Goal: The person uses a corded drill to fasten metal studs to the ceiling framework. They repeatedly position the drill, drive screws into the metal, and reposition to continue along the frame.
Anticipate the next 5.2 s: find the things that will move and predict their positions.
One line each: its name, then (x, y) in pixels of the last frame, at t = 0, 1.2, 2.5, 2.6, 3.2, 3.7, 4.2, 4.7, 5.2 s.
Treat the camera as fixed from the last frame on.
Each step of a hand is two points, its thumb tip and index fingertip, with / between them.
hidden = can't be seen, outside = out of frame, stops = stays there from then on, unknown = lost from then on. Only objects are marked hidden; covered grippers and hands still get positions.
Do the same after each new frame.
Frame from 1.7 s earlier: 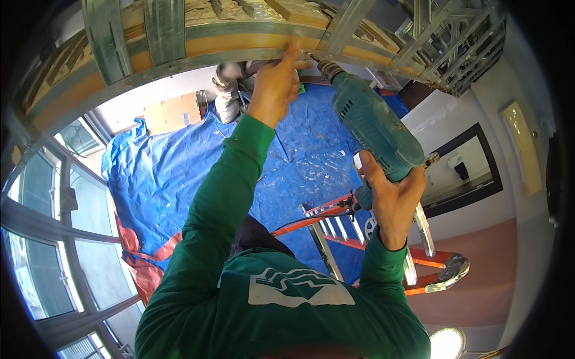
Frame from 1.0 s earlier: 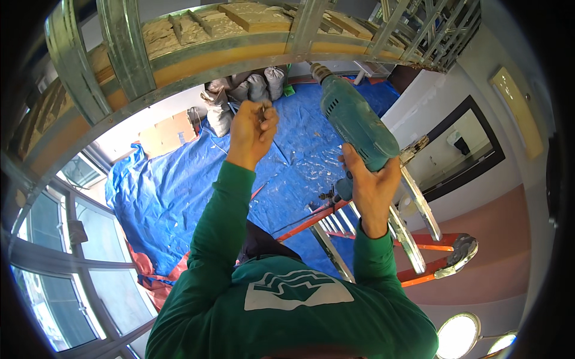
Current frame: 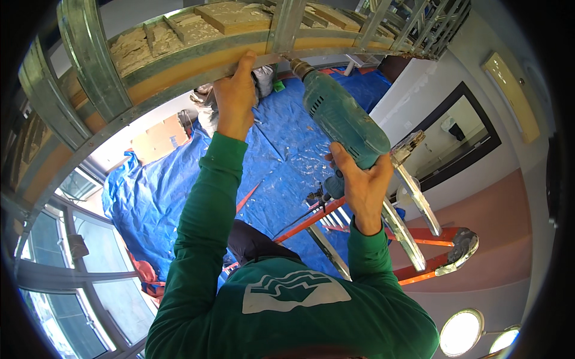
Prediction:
teal corded drill: (344, 118) (342, 121) (345, 117) (345, 117) (346, 119) (348, 120) (347, 124) (418, 145) (437, 156)
left hand: (249, 50)/(249, 64) (251, 52)/(252, 63) (271, 79)/(281, 81) (272, 75)/(282, 76) (273, 68)/(284, 67) (276, 59)/(283, 61) (276, 58)/(283, 58) (274, 55)/(285, 52) (279, 56)/(288, 54)
right hand: (333, 146)/(351, 131) (337, 148)/(345, 135) (339, 143)/(347, 134) (340, 143)/(348, 135) (337, 145)/(352, 131) (339, 146)/(354, 129) (339, 151)/(355, 134) (406, 174)/(417, 155) (431, 183)/(431, 165)

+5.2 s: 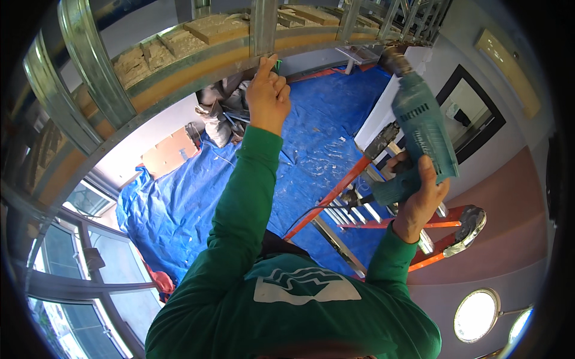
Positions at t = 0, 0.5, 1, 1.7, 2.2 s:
teal corded drill: (423, 128) (335, 115) (326, 111) (323, 112) (327, 117)
right hand: (420, 155)/(420, 139) (329, 138)/(338, 127) (319, 136)/(332, 121) (316, 138)/(331, 123) (320, 142)/(336, 125)

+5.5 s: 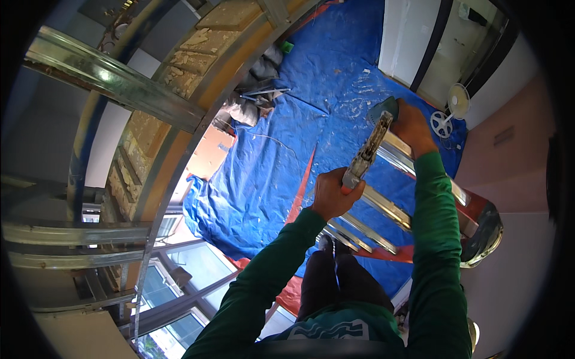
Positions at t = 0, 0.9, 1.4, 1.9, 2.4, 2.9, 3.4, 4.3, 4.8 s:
teal corded drill: (383, 110) (382, 113) (380, 112) (381, 117) (380, 67) (372, 54) (356, 68) (358, 58) (356, 53)
left hand: (361, 184)/(354, 179) (315, 180)/(316, 172) (271, 49)/(287, 38) (273, 44)/(282, 39) (306, 59)/(333, 75) (340, 20)/(349, 37) (330, 40)/(333, 59) (292, 35)/(313, 44) (288, 37)/(301, 34)
right hand: (393, 119)/(395, 104) (391, 125)/(394, 108) (388, 125)/(391, 106) (389, 128)/(391, 107) (385, 90)/(393, 71) (372, 80)/(381, 49) (357, 84)/(360, 62) (363, 70)/(362, 54) (361, 70)/(363, 42)

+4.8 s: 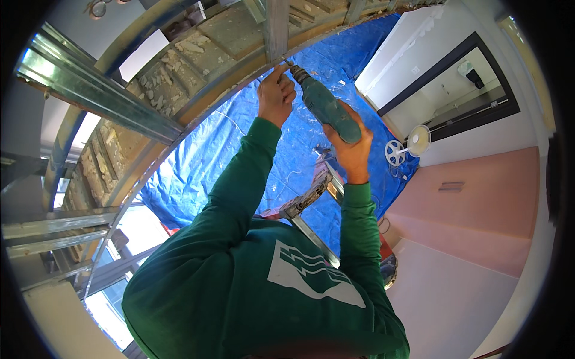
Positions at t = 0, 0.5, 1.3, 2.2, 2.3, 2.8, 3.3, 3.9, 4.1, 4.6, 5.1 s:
left hand: (277, 65)/(290, 65) (282, 60)/(289, 59) (254, 84)/(265, 91) (241, 76)/(242, 83) (241, 77)/(243, 81) (251, 78)/(259, 81) (273, 67)/(281, 67) (274, 62)/(282, 64) (273, 63)/(281, 63) stops

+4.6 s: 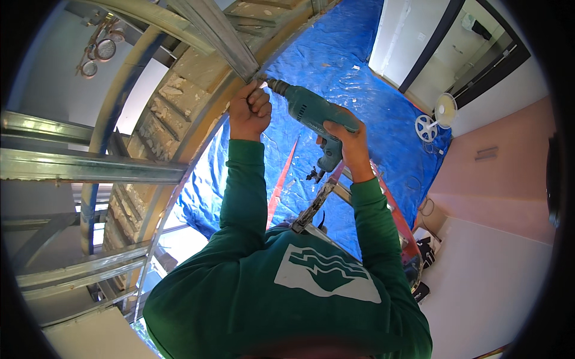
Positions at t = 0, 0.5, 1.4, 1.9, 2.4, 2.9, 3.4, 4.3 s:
teal corded drill: (320, 111) (318, 111) (321, 112) (344, 104) (348, 101) (354, 100) (377, 55) (373, 49)
left hand: (252, 81)/(262, 76) (252, 80)/(263, 75) (252, 79)/(262, 75) (251, 77)/(258, 75) (252, 79)/(258, 83) (258, 103)/(261, 125) (284, 135)/(297, 127) (225, 102)/(240, 104)
right hand: (324, 126)/(324, 107) (321, 127)/(324, 106) (323, 127)/(324, 105) (347, 118)/(350, 100) (350, 112)/(353, 98) (354, 109)/(358, 97) (379, 54)/(378, 52) (378, 50)/(375, 48)

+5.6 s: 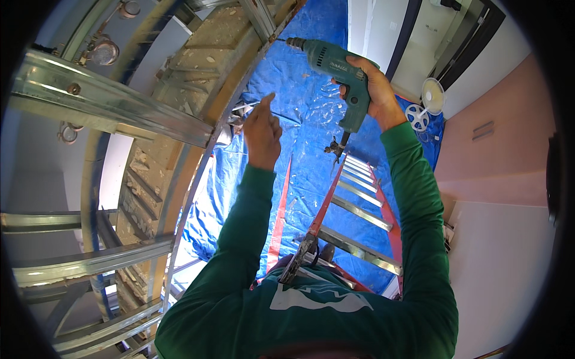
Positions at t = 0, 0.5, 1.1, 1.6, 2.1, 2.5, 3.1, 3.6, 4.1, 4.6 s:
teal corded drill: (340, 65) (341, 63) (343, 66) (341, 81) (333, 64) (334, 63) (333, 63) (335, 63) (336, 58) (337, 59)
left hand: (267, 100)/(275, 96) (274, 46)/(278, 44) (272, 36)/(279, 36) (271, 63)/(277, 65) (225, 160)/(237, 156) (211, 168)/(219, 153) (193, 165)/(212, 155) (195, 164)/(213, 155) (198, 164)/(215, 154) (259, 117)/(272, 115)
right hand: (351, 57)/(338, 62) (353, 57)/(341, 61) (354, 61)/(344, 65) (348, 84)/(345, 78) (337, 64)/(335, 64) (339, 64)/(335, 62) (341, 63)/(335, 63) (348, 57)/(334, 63) (342, 61)/(340, 53) (344, 61)/(341, 59)

